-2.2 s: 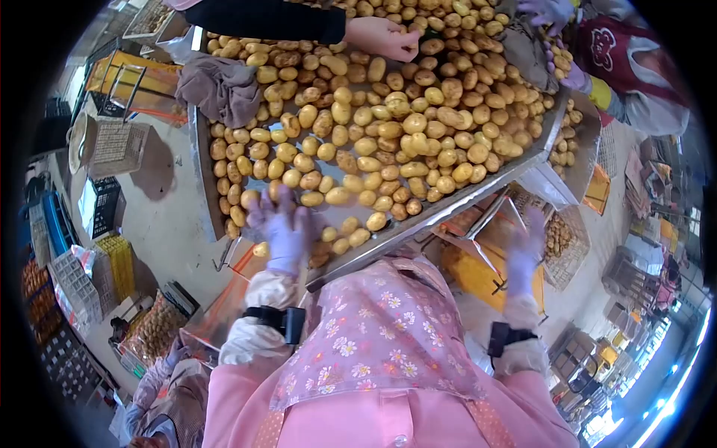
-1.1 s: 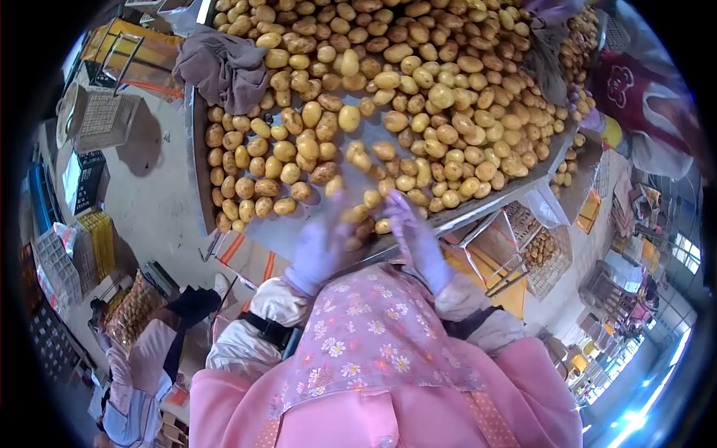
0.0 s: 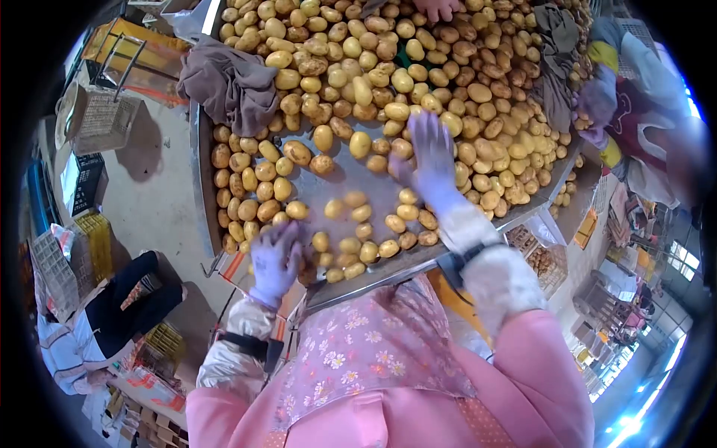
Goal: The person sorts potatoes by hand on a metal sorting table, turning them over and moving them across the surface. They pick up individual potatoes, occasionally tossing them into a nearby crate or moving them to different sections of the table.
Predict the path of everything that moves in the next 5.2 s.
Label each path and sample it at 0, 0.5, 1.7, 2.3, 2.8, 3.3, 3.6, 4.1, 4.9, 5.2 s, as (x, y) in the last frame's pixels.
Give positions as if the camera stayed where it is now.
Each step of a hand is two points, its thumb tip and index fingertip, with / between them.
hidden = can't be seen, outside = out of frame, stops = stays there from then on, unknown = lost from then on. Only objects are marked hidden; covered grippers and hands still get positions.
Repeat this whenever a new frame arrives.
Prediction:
left hand: (298, 247)/(296, 224) (302, 239)/(300, 211) (380, 269)/(393, 246) (318, 250)/(311, 221) (277, 196)/(277, 175) (370, 275)/(380, 255) (326, 282)/(334, 258) (292, 166)/(276, 139) (270, 199)/(258, 176) (314, 184)/(316, 153)
right hand: (389, 162)/(401, 125) (426, 213)/(431, 181) (480, 268)/(487, 254) (358, 219)/(361, 192) (361, 178)/(368, 162) (487, 241)/(498, 226) (375, 239)/(365, 208) (336, 239)/(322, 210) (381, 141)/(406, 103) (384, 231)/(376, 205)

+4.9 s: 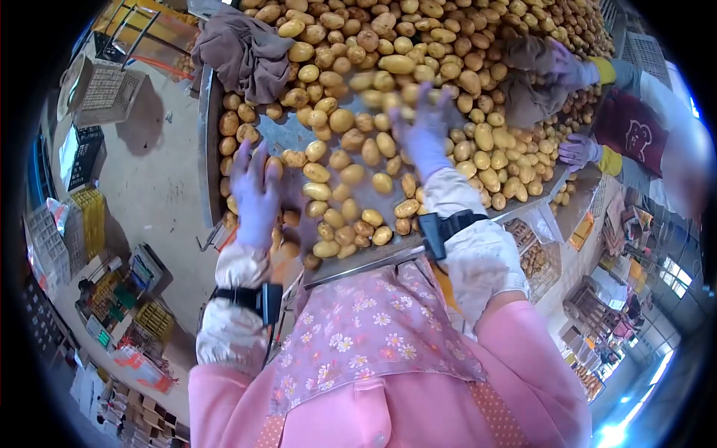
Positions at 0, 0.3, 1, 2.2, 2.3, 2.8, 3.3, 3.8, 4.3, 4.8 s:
small yellow potato: hidden hidden hidden (455, 249) (500, 265) hidden hidden hidden hidden hidden
left hand: (277, 167)/(267, 143) (322, 155)/(327, 124) (264, 220)/(266, 200) (386, 264)/(397, 236) (344, 264)/(357, 244) (317, 252)/(330, 235) (279, 186)/(282, 174) (363, 232)/(366, 218) (335, 200)/(343, 181) (274, 223)/(274, 199)
right hand: (392, 119)/(419, 85) (388, 208)/(383, 182) (426, 138)/(440, 115) (460, 247)/(460, 234) (494, 259)/(505, 248) (370, 226)/(363, 201) (369, 135)/(363, 124) (406, 236)/(404, 220) (485, 238)/(497, 222) (412, 135)/(425, 103)

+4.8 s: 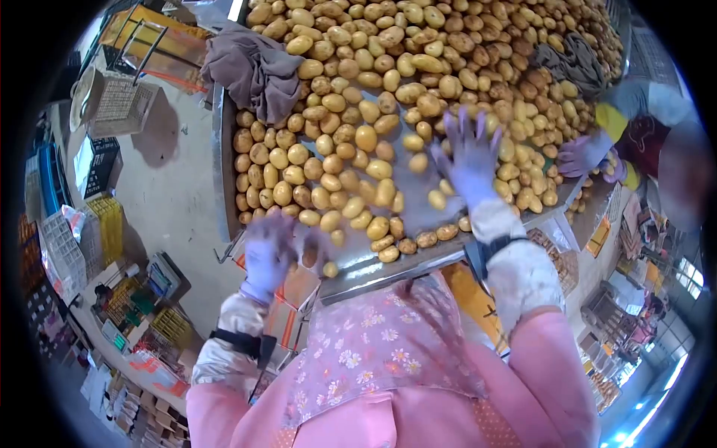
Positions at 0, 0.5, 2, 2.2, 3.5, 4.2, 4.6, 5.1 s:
small yellow potato: hidden (460, 215) (501, 262) hidden hidden hidden hidden hidden
left hand: (290, 239)/(289, 216) (361, 243)/(364, 214) (394, 245)/(406, 223) (360, 233)/(374, 210) (415, 264)/(419, 243) (337, 233)/(332, 205) (328, 135)/(334, 114) (335, 206)/(331, 189)
right hand: (425, 149)/(437, 116) (444, 227)/(439, 209) (489, 266)/(495, 252) (517, 259)/(523, 243) (456, 247)/(456, 232) (392, 238)/(388, 206) (386, 148)/(392, 114) (380, 167)/(374, 156)

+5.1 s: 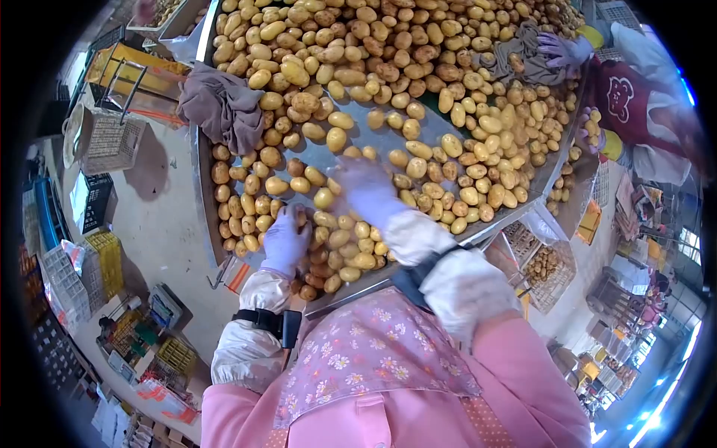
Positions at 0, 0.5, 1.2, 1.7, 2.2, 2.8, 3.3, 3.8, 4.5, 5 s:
oval yellow potato: hidden (301, 224) (446, 291) (495, 281) hidden hidden hidden hidden hidden hidden
small yellow potato: hidden hidden (339, 146) (504, 273) hidden hidden hidden hidden hidden hidden
yellow-brown potato: hidden hidden hidden hidden hidden hidden hidden hidden (321, 217) (494, 278)
left hand: (308, 225)/(303, 210) (318, 222)/(311, 209) (374, 166)/(373, 154) (339, 280)/(344, 263) (286, 288)/(289, 269) (287, 245)/(287, 220) (296, 260)/(295, 236) (346, 248)/(350, 233) (324, 221)/(323, 204) (375, 199)/(379, 184)
right hand: (344, 184)/(338, 174) (358, 199)/(361, 187) (454, 273)/(442, 261) (500, 272)/(515, 257) (376, 236)/(362, 211) (408, 233)/(402, 211) (325, 268)/(315, 262) (365, 222)/(361, 210) (367, 229)/(364, 217) (498, 275)/(501, 264)

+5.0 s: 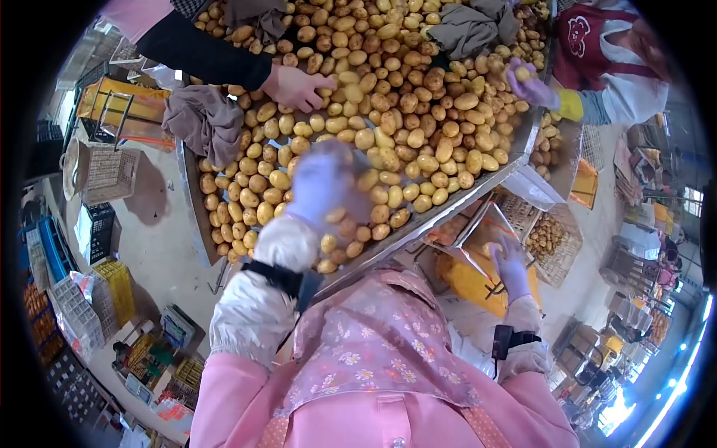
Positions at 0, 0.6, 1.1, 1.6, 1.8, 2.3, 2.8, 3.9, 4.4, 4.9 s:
left hand: (345, 178)/(348, 164) (286, 245)/(285, 234) (268, 200)/(268, 182) (373, 255)/(375, 226) (325, 255)/(329, 236) (297, 265)/(300, 254) (259, 221)/(257, 200) (304, 223)/(307, 206) (291, 230)/(291, 210) (395, 251)/(405, 223)
right hand: (492, 245)/(494, 233) (364, 194)/(350, 171) (343, 224)/(332, 195) (444, 221)/(432, 215) (494, 227)/(506, 209) (388, 173)/(375, 143) (362, 211)/(353, 182) (336, 202)/(331, 183) (535, 207)/(546, 198) (484, 216)/(488, 203)

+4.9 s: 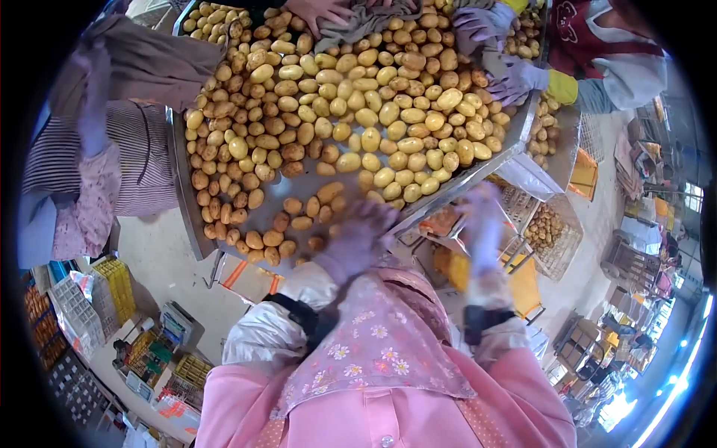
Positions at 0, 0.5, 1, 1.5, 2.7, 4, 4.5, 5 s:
left hand: (384, 241)/(394, 212) (292, 181)/(278, 153) (270, 267)/(265, 242) (254, 214)/(249, 201) (278, 247)/(274, 225) (262, 189)/(267, 176) (264, 209)/(263, 190) (316, 165)/(323, 150)
right hand: (477, 204)/(482, 192) (494, 211)/(502, 192) (340, 198)/(325, 170) (344, 215)/(327, 189) (351, 159)/(345, 125) (374, 214)/(363, 200) (322, 233)/(321, 224) (478, 243)/(489, 225)

